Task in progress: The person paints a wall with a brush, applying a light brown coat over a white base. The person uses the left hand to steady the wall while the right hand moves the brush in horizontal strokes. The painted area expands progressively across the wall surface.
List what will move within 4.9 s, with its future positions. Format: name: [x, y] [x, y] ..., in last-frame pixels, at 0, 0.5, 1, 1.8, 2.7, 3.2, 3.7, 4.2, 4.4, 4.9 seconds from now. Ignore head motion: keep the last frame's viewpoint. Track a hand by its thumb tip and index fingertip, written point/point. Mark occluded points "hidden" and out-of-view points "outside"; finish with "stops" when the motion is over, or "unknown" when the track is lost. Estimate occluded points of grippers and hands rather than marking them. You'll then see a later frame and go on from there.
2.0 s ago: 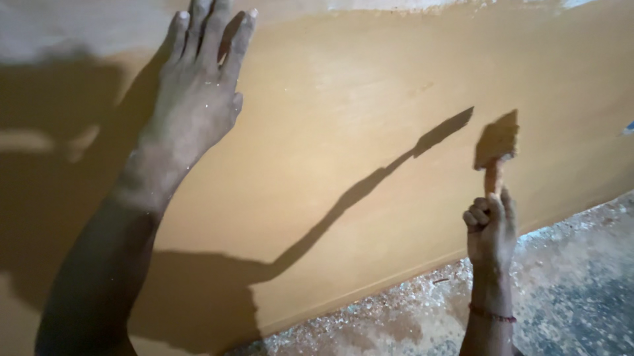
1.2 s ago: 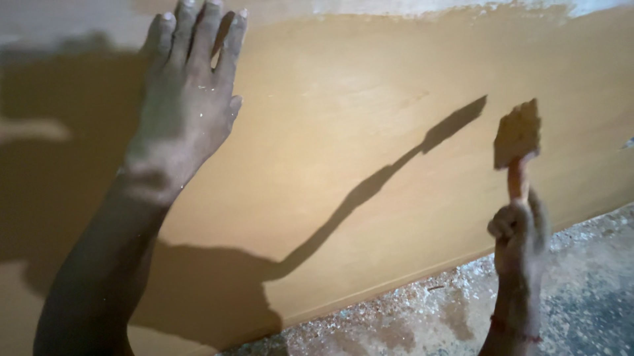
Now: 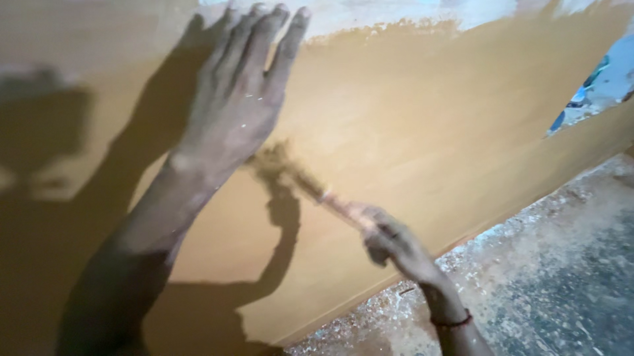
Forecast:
paintbrush with orange handle: [323, 197] [496, 128] [356, 205] [359, 227] [400, 205] [543, 143] [409, 180] [593, 102] [534, 108] [539, 120]
left hand: [262, 68]/[299, 12] [270, 88]/[295, 38] [348, 92]/[375, 36] [388, 91]/[416, 31] [387, 96]/[397, 30] [389, 87]/[395, 17] [430, 68]/[462, 7] [439, 74]/[468, 8] [457, 64]/outside [489, 67]/[523, 9]
right hand: [371, 232]/[357, 212] [499, 164]/[494, 154] [405, 229]/[391, 217] [399, 246]/[385, 234] [444, 225]/[427, 213] [542, 171]/[543, 166] [463, 201]/[444, 190] [593, 127]/[596, 120] [553, 135]/[547, 130] [565, 144]/[566, 150]

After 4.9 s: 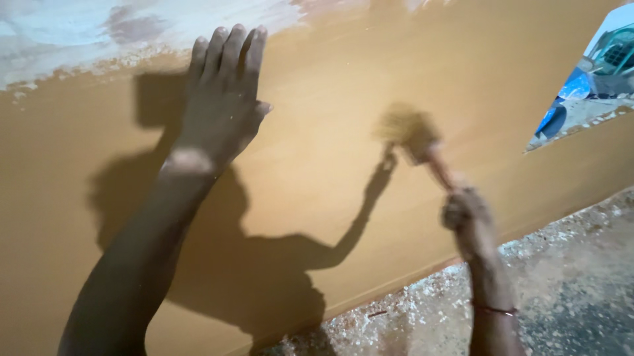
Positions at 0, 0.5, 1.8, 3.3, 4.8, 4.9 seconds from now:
paintbrush with orange handle: [428, 153] [405, 160] [515, 113] [600, 104] [451, 183] [508, 171]
left hand: [271, 105]/[259, 29] [305, 97]/[307, 22] [361, 77]/[379, 3] [403, 91]/[415, 7] [375, 115]/[363, 24] [348, 111]/[323, 25]
right hand: [460, 190]/[461, 199] [447, 198]/[439, 188] [543, 151]/[544, 152] [614, 138]/[600, 147] [483, 218]/[479, 217] [531, 207]/[523, 201]

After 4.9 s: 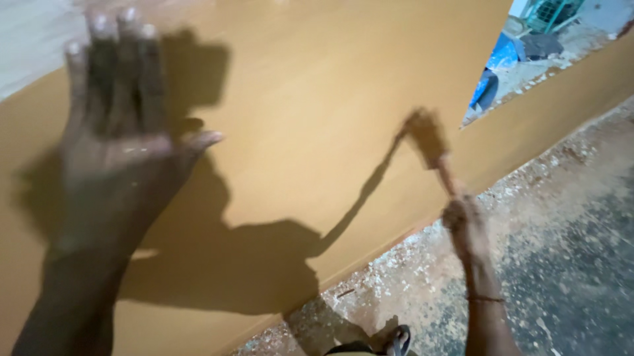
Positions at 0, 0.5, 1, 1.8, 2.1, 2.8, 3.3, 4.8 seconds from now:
paintbrush with orange handle: [439, 161] [294, 237] [450, 147] [404, 166] [242, 227] [272, 173] [276, 187] [70, 329]
left hand: [215, 144]/[134, 43] [162, 159]/[92, 69] [158, 161]/[88, 74] [51, 185]/outside [43, 212]/outside outside outside outside
right hand: [463, 198]/[455, 192] [339, 262]/[326, 246] [460, 194]/[457, 178] [414, 218]/[409, 202] [288, 270]/[280, 245] [300, 224]/[300, 209] [312, 236]/[307, 248] [135, 354]/[129, 321]

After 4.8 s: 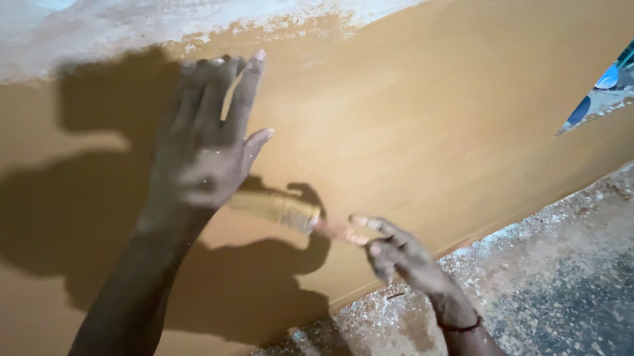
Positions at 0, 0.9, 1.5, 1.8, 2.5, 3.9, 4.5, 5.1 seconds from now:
paintbrush with orange handle: [311, 223] [326, 195] [503, 125] [369, 183] [339, 169] [342, 160] [183, 234] [336, 190]
left hand: [270, 139]/[253, 63] [238, 103]/[244, 37] [259, 135]/[259, 65] [257, 134]/[258, 58] [167, 151]/[140, 79] [45, 182]/outside [50, 173]/outside [77, 187]/[24, 121]
right hand: [377, 245]/[358, 224] [392, 226]/[373, 206] [499, 175]/[510, 150] [420, 230]/[403, 208] [356, 233]/[359, 205] [354, 196]/[356, 191] [229, 279]/[218, 262] [339, 229]/[344, 228]

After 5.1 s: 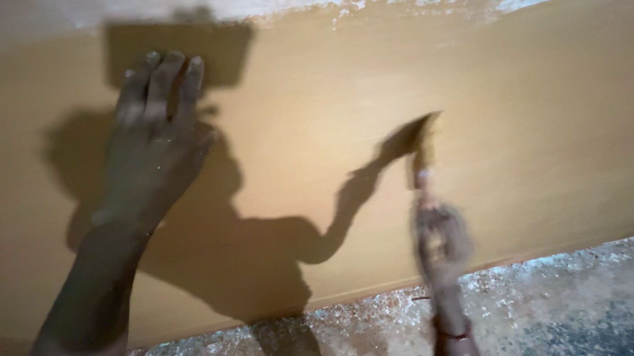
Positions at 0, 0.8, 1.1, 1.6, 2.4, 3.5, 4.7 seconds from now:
paintbrush with orange handle: [423, 177] [485, 195] [311, 236] [405, 224] [372, 227] [274, 175] [92, 222]
left hand: [213, 130]/[192, 62] [222, 125]/[193, 53] [204, 133]/[170, 64] [40, 114]/outside [53, 126]/outside [26, 144]/outside outside
right hand: [419, 216]/[424, 216] [475, 228]/[475, 225] [322, 285]/[319, 275] [397, 258]/[397, 258] [363, 266]/[360, 260] [281, 224]/[284, 224] [116, 271]/[112, 262]

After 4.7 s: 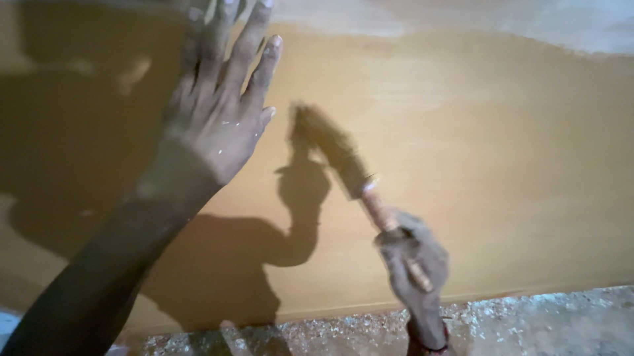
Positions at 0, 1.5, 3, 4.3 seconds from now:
paintbrush with orange handle: [365, 188] [385, 225] [497, 255] [324, 247]
left hand: [276, 113]/[275, 36] [311, 235]/[298, 164] [327, 247]/[306, 194] [273, 227]/[247, 186]
right hand: [387, 235]/[394, 227] [397, 271]/[399, 259] [489, 287]/[486, 287] [343, 292]/[341, 292]

